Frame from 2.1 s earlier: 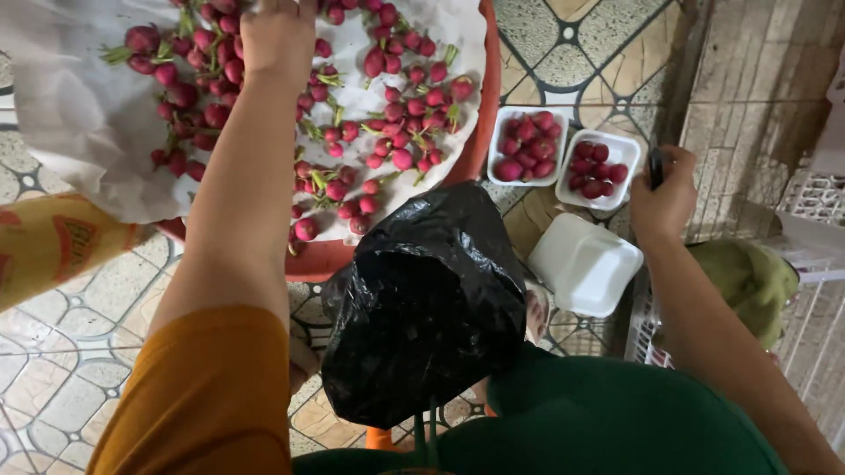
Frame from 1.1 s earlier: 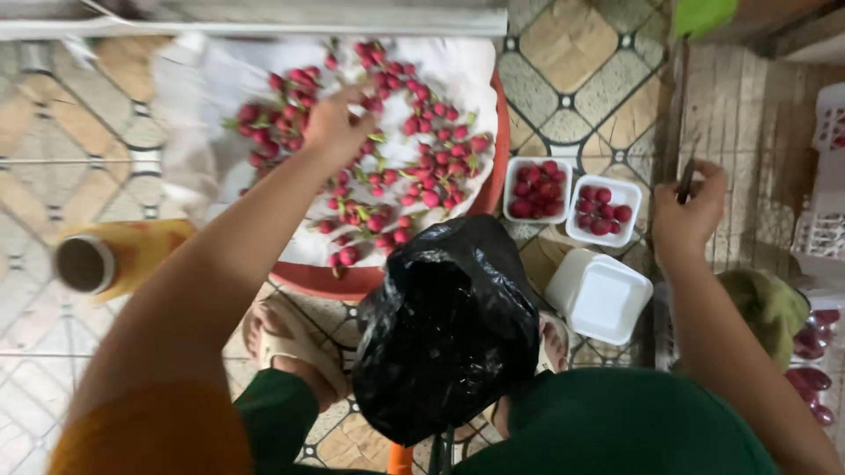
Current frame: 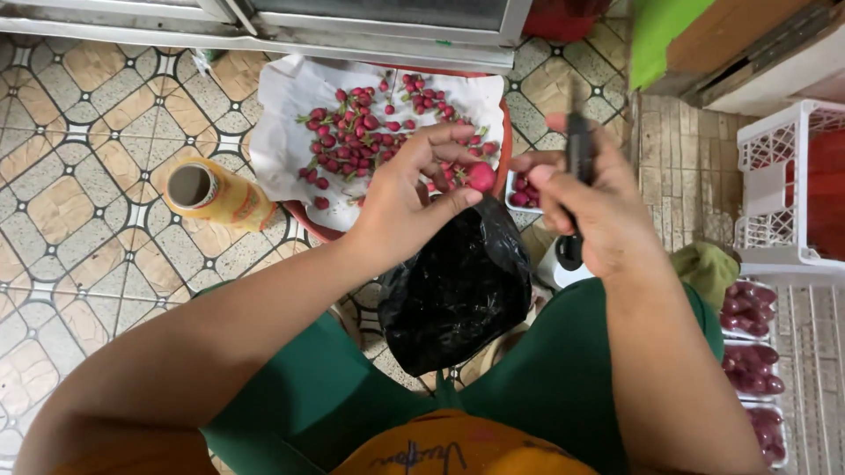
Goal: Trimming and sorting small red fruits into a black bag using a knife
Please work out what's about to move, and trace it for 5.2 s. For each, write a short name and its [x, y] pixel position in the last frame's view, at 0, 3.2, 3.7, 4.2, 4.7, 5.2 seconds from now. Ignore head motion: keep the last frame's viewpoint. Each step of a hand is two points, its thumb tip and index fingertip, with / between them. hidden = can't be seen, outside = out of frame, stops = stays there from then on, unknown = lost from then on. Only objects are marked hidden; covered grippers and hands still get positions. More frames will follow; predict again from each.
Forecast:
black-handled knife: [576, 165] [633, 240] [483, 255] [481, 236] [477, 240] [481, 252]
small red radish: [481, 177] [448, 184] [459, 207] [449, 218] [443, 210] [442, 222]
left hand: [480, 194]/[467, 131] [455, 198]/[457, 189] [466, 227]/[468, 195] [452, 238]/[459, 202] [451, 225]/[455, 197] [449, 240]/[453, 212]
right hand: [541, 173]/[557, 124] [653, 246]/[622, 195] [494, 246]/[487, 213] [484, 251]/[475, 213] [483, 252]/[473, 214] [472, 261]/[467, 217]

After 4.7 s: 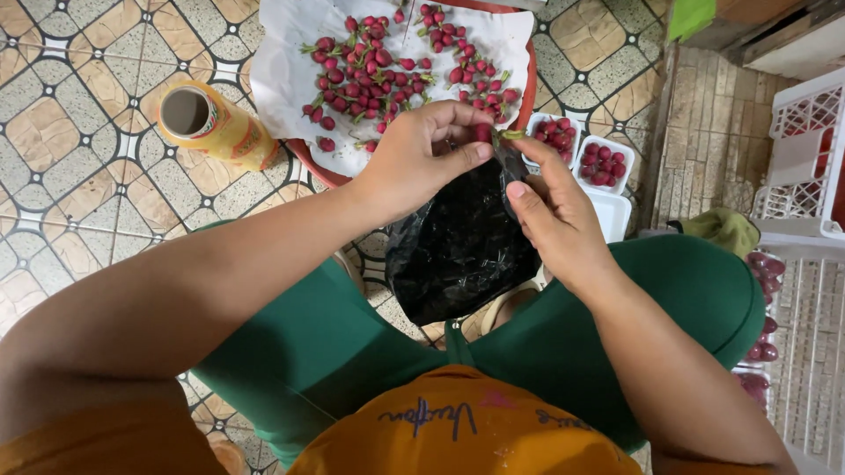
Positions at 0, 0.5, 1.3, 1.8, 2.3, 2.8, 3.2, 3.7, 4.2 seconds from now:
black-handled knife: [512, 172] [518, 183] [525, 201] [565, 194] [608, 175] [705, 132] [640, 159] [669, 194] [666, 211]
small red radish: [481, 133] [478, 148] [480, 174] [491, 160] [546, 164] [667, 143] [627, 169] hidden hidden
left hand: [490, 150]/[495, 120] [485, 167]/[490, 138] [491, 191]/[485, 160] [489, 184]/[498, 141] [552, 188]/[560, 122] [398, 77]/[393, 52] [400, 115]/[408, 97] [566, 207]/[557, 183] [585, 231]/[567, 222]
right hand: [518, 185]/[511, 142] [508, 192]/[506, 144] [508, 195]/[503, 156] [520, 195]/[569, 133] [553, 183]/[611, 116] [673, 146]/[702, 121] [628, 169]/[645, 150] [656, 204]/[678, 187] [655, 224]/[657, 200]

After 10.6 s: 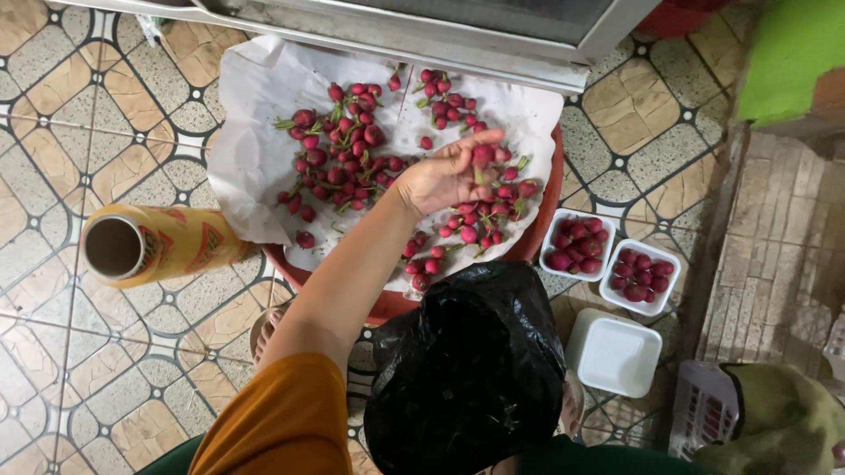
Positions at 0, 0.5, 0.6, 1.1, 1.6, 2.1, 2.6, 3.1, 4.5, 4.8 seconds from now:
small red radish: [483, 156] [522, 152] [535, 159] [570, 270] outside outside outside stops
left hand: [468, 151]/[500, 132] [510, 149]/[523, 157] [523, 151]/[536, 162] [579, 266]/[565, 273] outside outside outside outside outside outside

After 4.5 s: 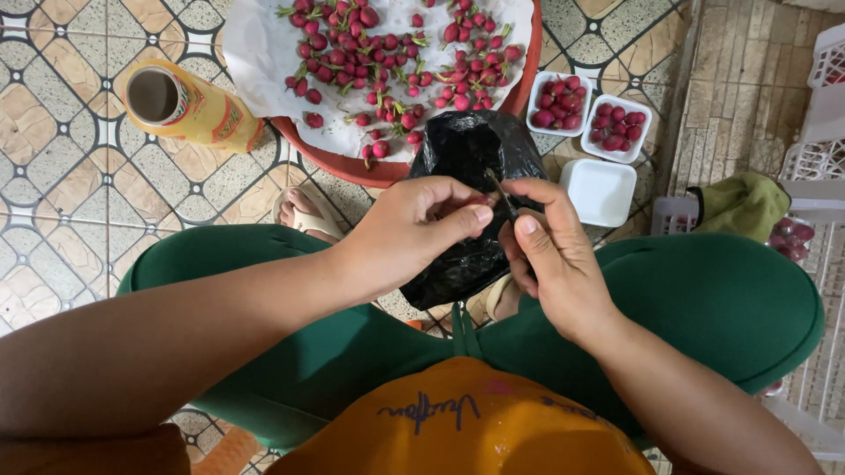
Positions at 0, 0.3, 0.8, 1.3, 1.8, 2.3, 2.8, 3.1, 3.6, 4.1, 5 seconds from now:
black-handled knife: [510, 211] [511, 210] [572, 220] [776, 30] [647, 124] [585, 135] [606, 166] [602, 120] [655, 118] [659, 104] [650, 117]
small red radish: [475, 207] [474, 214] [499, 227] [707, 55] [573, 80] [573, 80] hidden hidden hidden hidden hidden
left hand: [485, 212]/[493, 207] [484, 220]/[491, 212] [494, 229]/[492, 177] [438, 155]/[458, 125] [419, 194]/[425, 148] [437, 194]/[443, 168] [440, 193]/[442, 165] [441, 182]/[444, 158] [393, 134]/[394, 132] [363, 33]/outside outside
right hand: [529, 219]/[510, 184] [530, 213]/[511, 182] [507, 247]/[562, 151] [699, 75]/outside [631, 141]/[652, 114] [572, 153]/[589, 129] [562, 154]/[559, 138] [593, 131]/[609, 113] [628, 121]/[665, 105] [645, 116]/[669, 94] [639, 122]/[657, 101]

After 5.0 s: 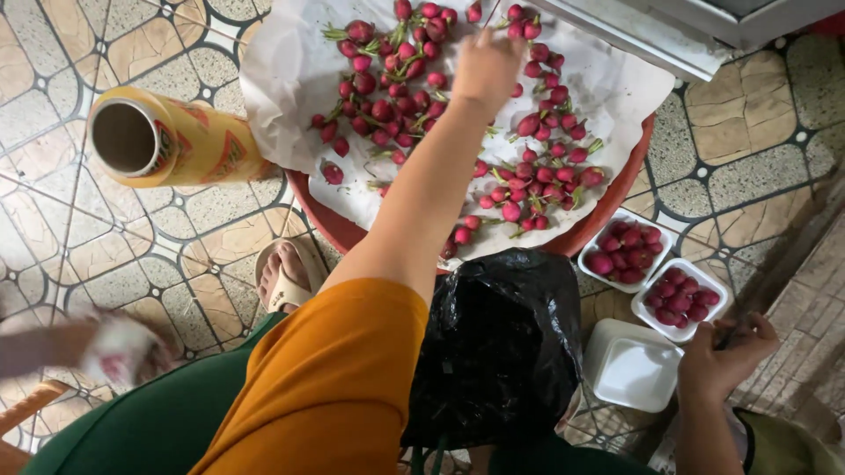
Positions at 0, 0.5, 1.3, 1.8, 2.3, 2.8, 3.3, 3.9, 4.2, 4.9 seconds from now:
black-handled knife: [734, 330] [729, 338] outside outside outside outside outside outside outside outside
small red radish: hidden hidden [545, 207] outside outside outside outside outside outside outside
left hand: [507, 70]/[517, 53] [490, 95]/[487, 84] [523, 222]/[577, 190] outside outside outside outside outside outside outside
right hand: [717, 327]/[752, 318] [716, 331]/[747, 323] outside outside outside outside outside outside outside outside

